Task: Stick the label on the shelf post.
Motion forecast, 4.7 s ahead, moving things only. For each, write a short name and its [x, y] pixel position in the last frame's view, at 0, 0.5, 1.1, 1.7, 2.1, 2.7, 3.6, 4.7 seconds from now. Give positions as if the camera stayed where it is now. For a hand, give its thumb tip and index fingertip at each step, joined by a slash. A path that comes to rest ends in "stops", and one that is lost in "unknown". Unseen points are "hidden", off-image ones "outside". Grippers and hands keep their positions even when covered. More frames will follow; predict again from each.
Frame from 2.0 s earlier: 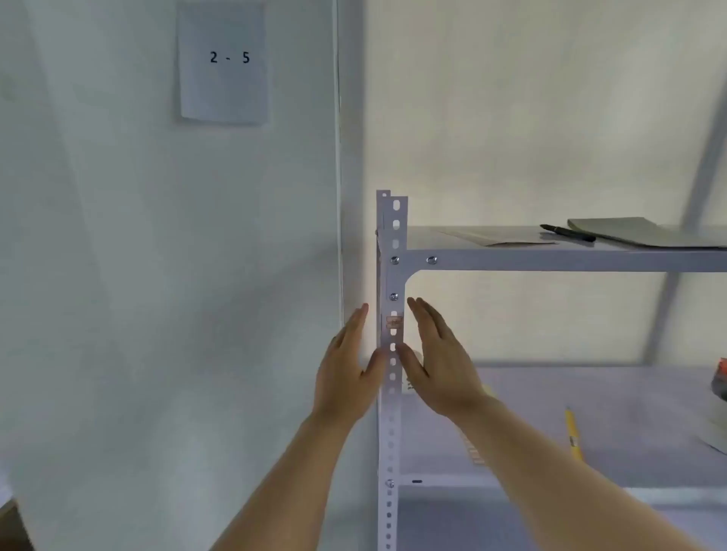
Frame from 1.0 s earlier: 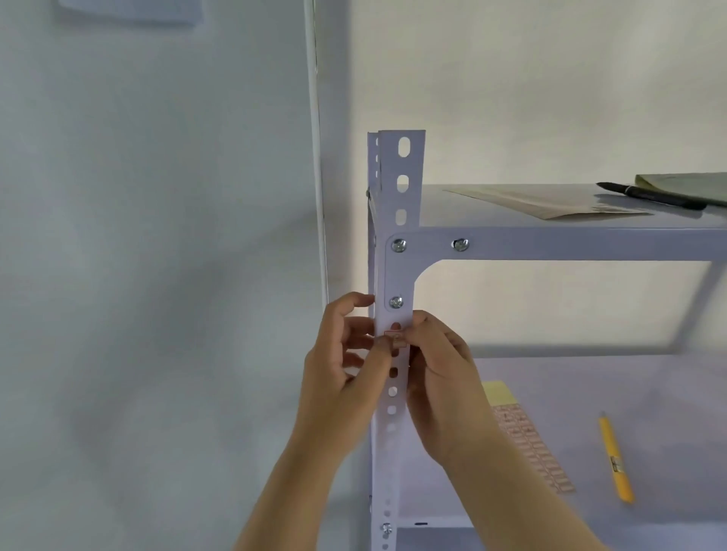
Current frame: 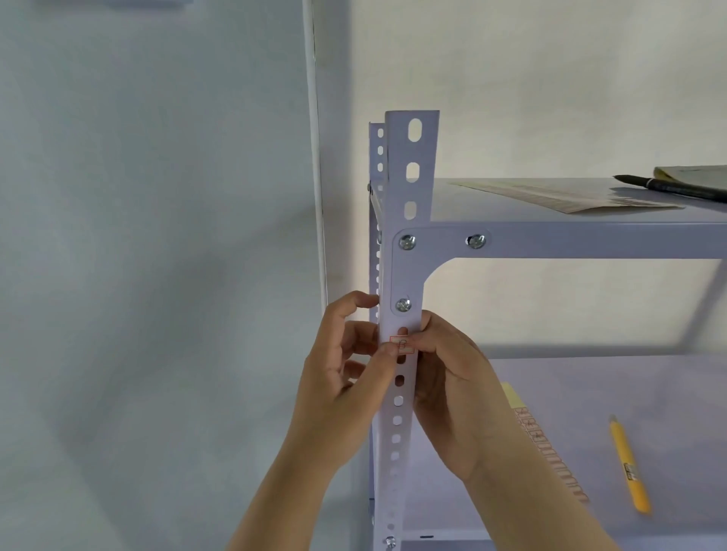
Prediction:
left hand: [395, 346]/[384, 304] [394, 346]/[385, 304] [395, 351]/[385, 304] [392, 346]/[384, 300] [389, 344]/[388, 329] [388, 336]/[390, 334] [389, 344]/[389, 340] [394, 338]/[379, 315]
right hand: [400, 341]/[379, 340] [400, 340]/[374, 323] [402, 339]/[374, 329] [408, 344]/[392, 339] [405, 335]/[389, 336] [413, 346]/[398, 344] [397, 345]/[394, 347] [421, 332]/[423, 342]

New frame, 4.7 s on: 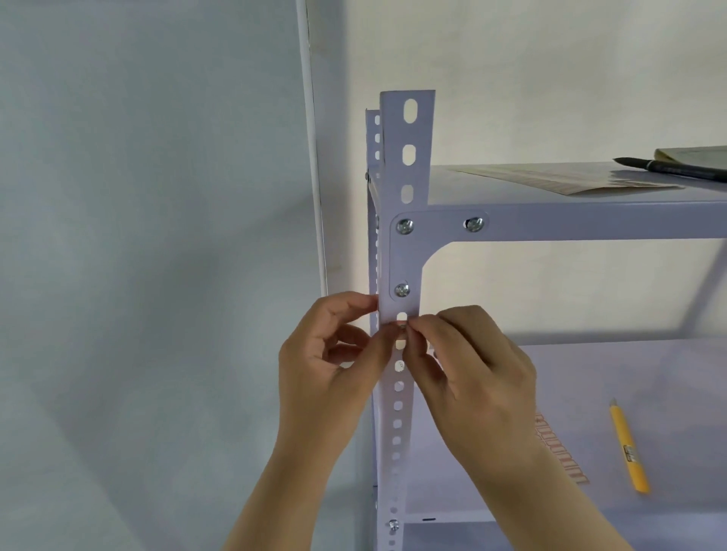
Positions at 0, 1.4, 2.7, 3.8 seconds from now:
small red-bordered label: [403, 326] [402, 334] [435, 364] [449, 362]
left hand: [394, 325]/[379, 303] [380, 334]/[387, 321] [416, 365]/[434, 353] [435, 364]/[452, 359]
right hand: [422, 318]/[424, 329] [413, 341]/[410, 337] [445, 363]/[449, 367] [460, 364]/[456, 370]

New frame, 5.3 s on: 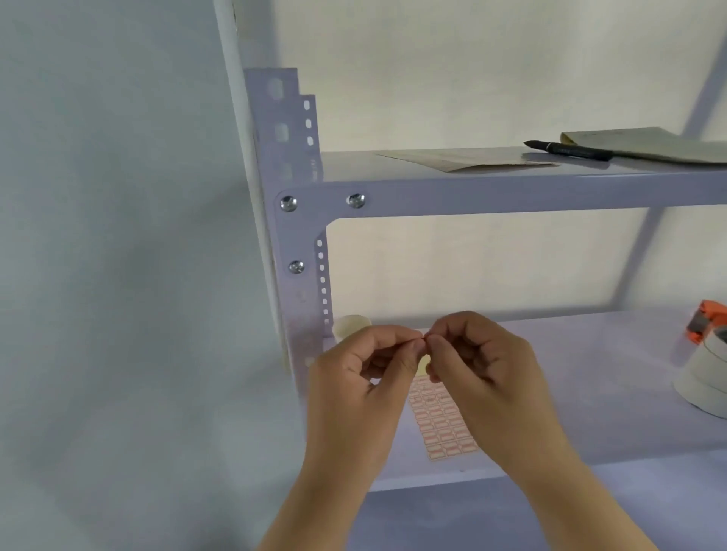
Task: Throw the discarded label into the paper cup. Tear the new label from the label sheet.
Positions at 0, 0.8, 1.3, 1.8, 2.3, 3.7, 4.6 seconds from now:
small red-bordered label: [425, 337] [441, 324] [423, 307] [407, 297] hidden hidden hidden
small red-bordered label: hidden hidden hidden [419, 367] [419, 367] [423, 324] [456, 297]
sheet of red labels with yellow backing: [441, 411] [441, 411] [441, 411] [441, 411] [441, 411] [443, 362] [462, 344]
left hand: [415, 344]/[430, 341] [429, 326]/[444, 318] [415, 314]/[432, 301] [397, 292]/[410, 290] [350, 310]/[353, 317] [420, 337]/[417, 332] [446, 310]/[453, 286]
right hand: [432, 340]/[428, 356] [454, 326]/[443, 328] [428, 310]/[421, 306] [414, 300]/[410, 295] [441, 321]/[436, 320] [470, 330]/[468, 320] [464, 298]/[459, 303]

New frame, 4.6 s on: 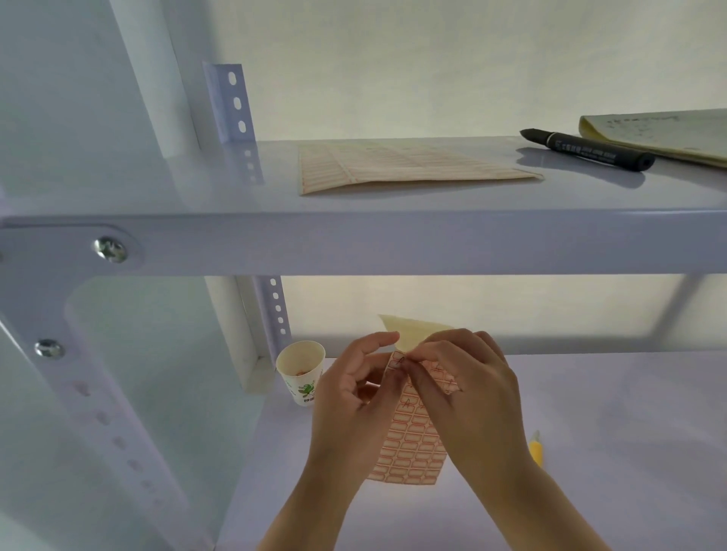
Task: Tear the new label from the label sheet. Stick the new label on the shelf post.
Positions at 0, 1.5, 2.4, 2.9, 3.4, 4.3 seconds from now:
small red-bordered label: [398, 359] [403, 407] outside outside outside outside
sheet of red labels with yellow backing: [413, 415] [380, 511] stops
left hand: [396, 365]/[403, 336] [400, 397]/[409, 395] outside [39, 474]/[36, 474] [59, 402]/[27, 393] [76, 386]/[62, 361]
right hand: [417, 354]/[413, 357] [426, 399]/[414, 399] outside [78, 481]/[40, 494] [84, 402]/[79, 428] [92, 390]/[98, 414]

